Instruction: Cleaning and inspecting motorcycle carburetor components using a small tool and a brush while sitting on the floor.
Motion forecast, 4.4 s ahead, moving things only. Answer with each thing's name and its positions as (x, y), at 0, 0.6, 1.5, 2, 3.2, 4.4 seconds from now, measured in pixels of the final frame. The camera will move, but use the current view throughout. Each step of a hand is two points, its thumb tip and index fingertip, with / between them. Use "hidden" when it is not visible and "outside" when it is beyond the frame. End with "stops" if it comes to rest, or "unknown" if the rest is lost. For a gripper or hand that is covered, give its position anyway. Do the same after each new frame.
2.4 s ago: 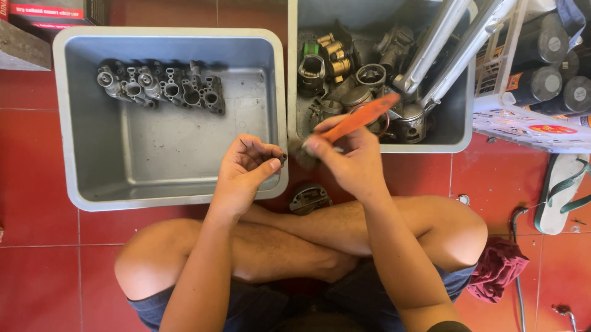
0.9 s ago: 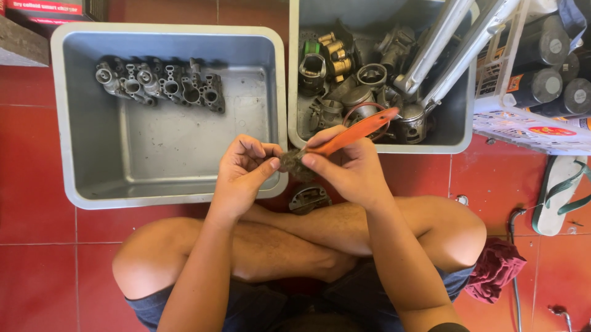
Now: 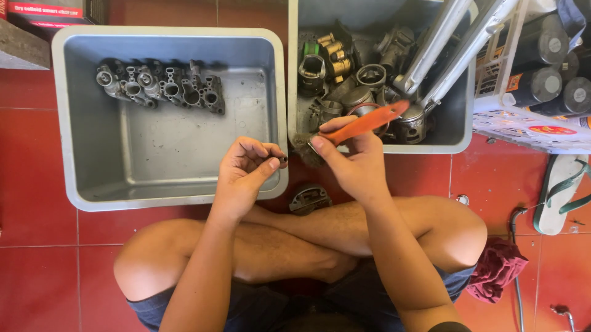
orange-handled paintbrush: (351, 129) (336, 135) (324, 141) (344, 138) (324, 150) (332, 144)
left hand: (275, 160)/(261, 156) (275, 158)/(263, 155) (274, 158)/(274, 146) (275, 162)/(268, 155) stops
right hand: (318, 140)/(324, 129) (304, 149)/(310, 140) (301, 160)/(305, 151) (306, 147)/(314, 136) (295, 163)/(300, 155) (304, 161)/(310, 156)

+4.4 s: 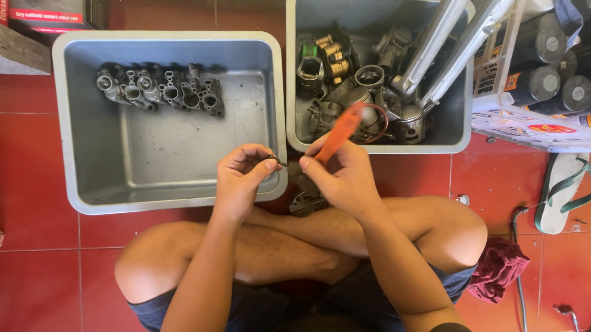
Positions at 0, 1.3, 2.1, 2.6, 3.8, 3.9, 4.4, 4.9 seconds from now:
orange-handled paintbrush: (331, 146) (330, 148) (340, 147) (339, 150) (347, 159) (336, 161) (333, 162) (332, 149)
small dark metal screw: (277, 160) (278, 161) (276, 160) (254, 161) (275, 165) (274, 166) (269, 160) (286, 164)
left hand: (274, 163)/(268, 157) (273, 161)/(268, 154) (270, 161)/(268, 153) (245, 159)/(246, 154) (269, 166)/(271, 158) (268, 165)/(268, 160) (260, 160)/(256, 158) (280, 170)/(277, 165)

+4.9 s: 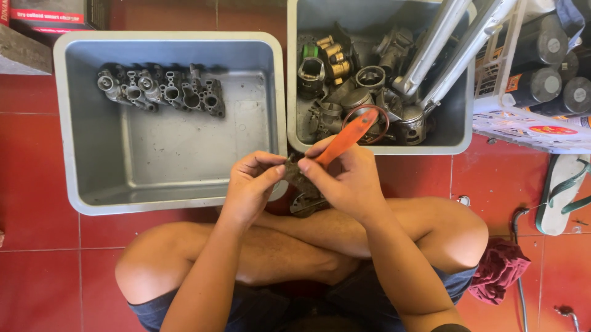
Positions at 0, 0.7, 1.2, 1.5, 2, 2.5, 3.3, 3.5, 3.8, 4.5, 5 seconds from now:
orange-handled paintbrush: (333, 149) (343, 141) (366, 139) (316, 154) (331, 165) (317, 170) (228, 138) (228, 136) (230, 136) (246, 139) (246, 139)
small dark metal screw: (287, 164) (287, 165) (295, 169) (301, 168) (290, 172) (280, 175) hidden hidden hidden hidden hidden
left hand: (281, 171)/(279, 165) (283, 169)/(281, 163) (288, 176)/(286, 169) (299, 177)/(294, 171) (316, 190)/(313, 175) (274, 176)/(275, 167) (194, 125)/(211, 129) (203, 122)/(218, 131) (209, 124)/(220, 131) (262, 165)/(274, 165) (304, 190)/(306, 184)
right hand: (304, 163)/(311, 155) (309, 149)/(317, 141) (328, 141)/(337, 140) (310, 165)/(303, 164) (320, 181)/(318, 173) (288, 185)/(284, 175) (224, 160)/(216, 149) (235, 158)/(229, 145) (234, 152)/(232, 140) (286, 176)/(282, 167) (322, 185)/(326, 175)

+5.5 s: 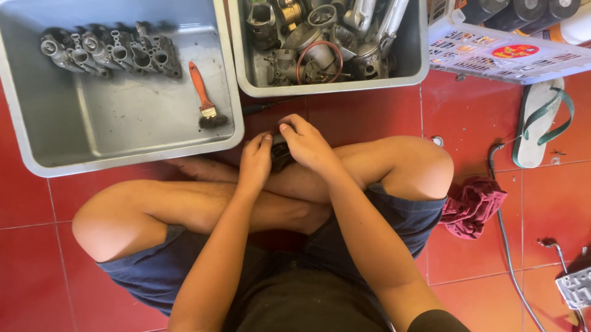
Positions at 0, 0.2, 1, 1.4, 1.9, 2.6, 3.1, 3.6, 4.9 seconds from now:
orange-handled paintbrush: (203, 96) (203, 96) (203, 96) (203, 96) (203, 96) (203, 96) (192, 95) (263, 51) (219, 86)
grey metal carburetor housing with spring: (280, 153) (286, 159) (243, 180) (208, 161) (193, 126) (156, 114) (169, 110) (191, 104) (206, 115)
left hand: (269, 136)/(271, 135) (273, 139)/(281, 138) (205, 155)/(230, 150) (158, 140)/(201, 120) (143, 88)/(169, 87) (93, 89)/(117, 82) (110, 86)/(127, 78) (138, 77)/(159, 63) (164, 89)/(184, 76)
right hand: (282, 125)/(282, 122) (293, 128)/(286, 123) (229, 154)/(215, 147) (182, 129)/(170, 119) (168, 72)/(163, 59) (173, 108)/(168, 98) (195, 128)/(189, 124) (223, 54)/(225, 49) (175, 87)/(186, 74)

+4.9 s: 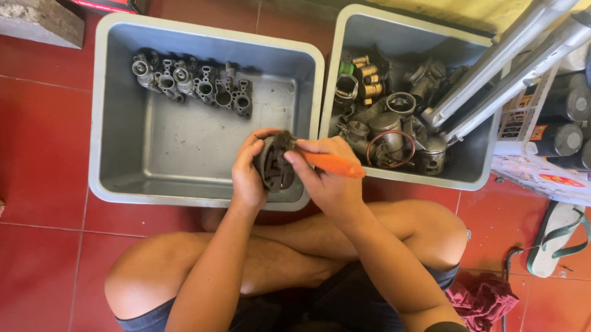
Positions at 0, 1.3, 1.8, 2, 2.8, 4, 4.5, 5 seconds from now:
orange-handled paintbrush: (320, 160) (303, 163) (287, 165) (291, 168) (293, 173) (309, 164) (311, 162) (313, 158)
grey metal carburetor housing with spring: (277, 162) (265, 152) (263, 154) (265, 156) (264, 160) (269, 147) (272, 151) (277, 151)
left hand: (260, 142)/(277, 130) (244, 136)/(261, 118) (242, 141)/(256, 125) (249, 140)/(264, 121) (250, 141)/(267, 131) (253, 146)/(262, 108) (256, 143)/(263, 117) (272, 147)/(270, 115)
right hand: (285, 157)/(297, 146) (268, 182)/(285, 154) (264, 179)/(276, 164) (261, 184)/(272, 158) (266, 191)/(276, 162) (286, 170)/(281, 148) (289, 168)/(281, 150) (297, 154)/(288, 159)

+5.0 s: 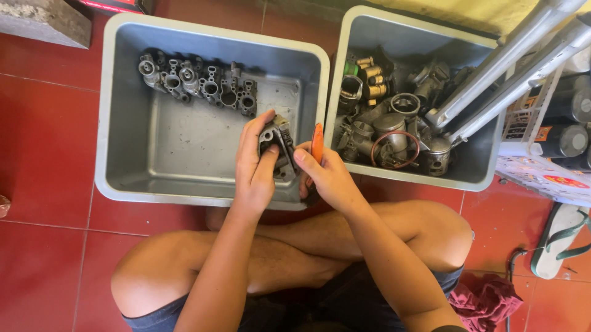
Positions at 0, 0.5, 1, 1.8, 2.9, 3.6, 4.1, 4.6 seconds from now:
orange-handled paintbrush: (315, 157) (307, 161) (311, 165) (314, 161) (303, 169) (333, 148) (397, 135) (406, 138)
grey metal carburetor housing with spring: (279, 149) (275, 151) (267, 155) (277, 152) (271, 158) (240, 137) (244, 133) (303, 146)
left hand: (274, 146)/(273, 113) (245, 136)/(268, 120) (241, 130)/(265, 121) (268, 140)/(275, 119) (252, 135)/(270, 121) (212, 130)/(225, 107) (222, 123)/(225, 119) (280, 132)/(279, 120)
right hand: (299, 153)/(290, 158) (292, 158)/(287, 162) (278, 188)/(285, 152) (290, 167)/(290, 154) (270, 193)/(281, 151) (319, 133)/(307, 124) (405, 112)/(375, 102) (393, 119)/(378, 112)

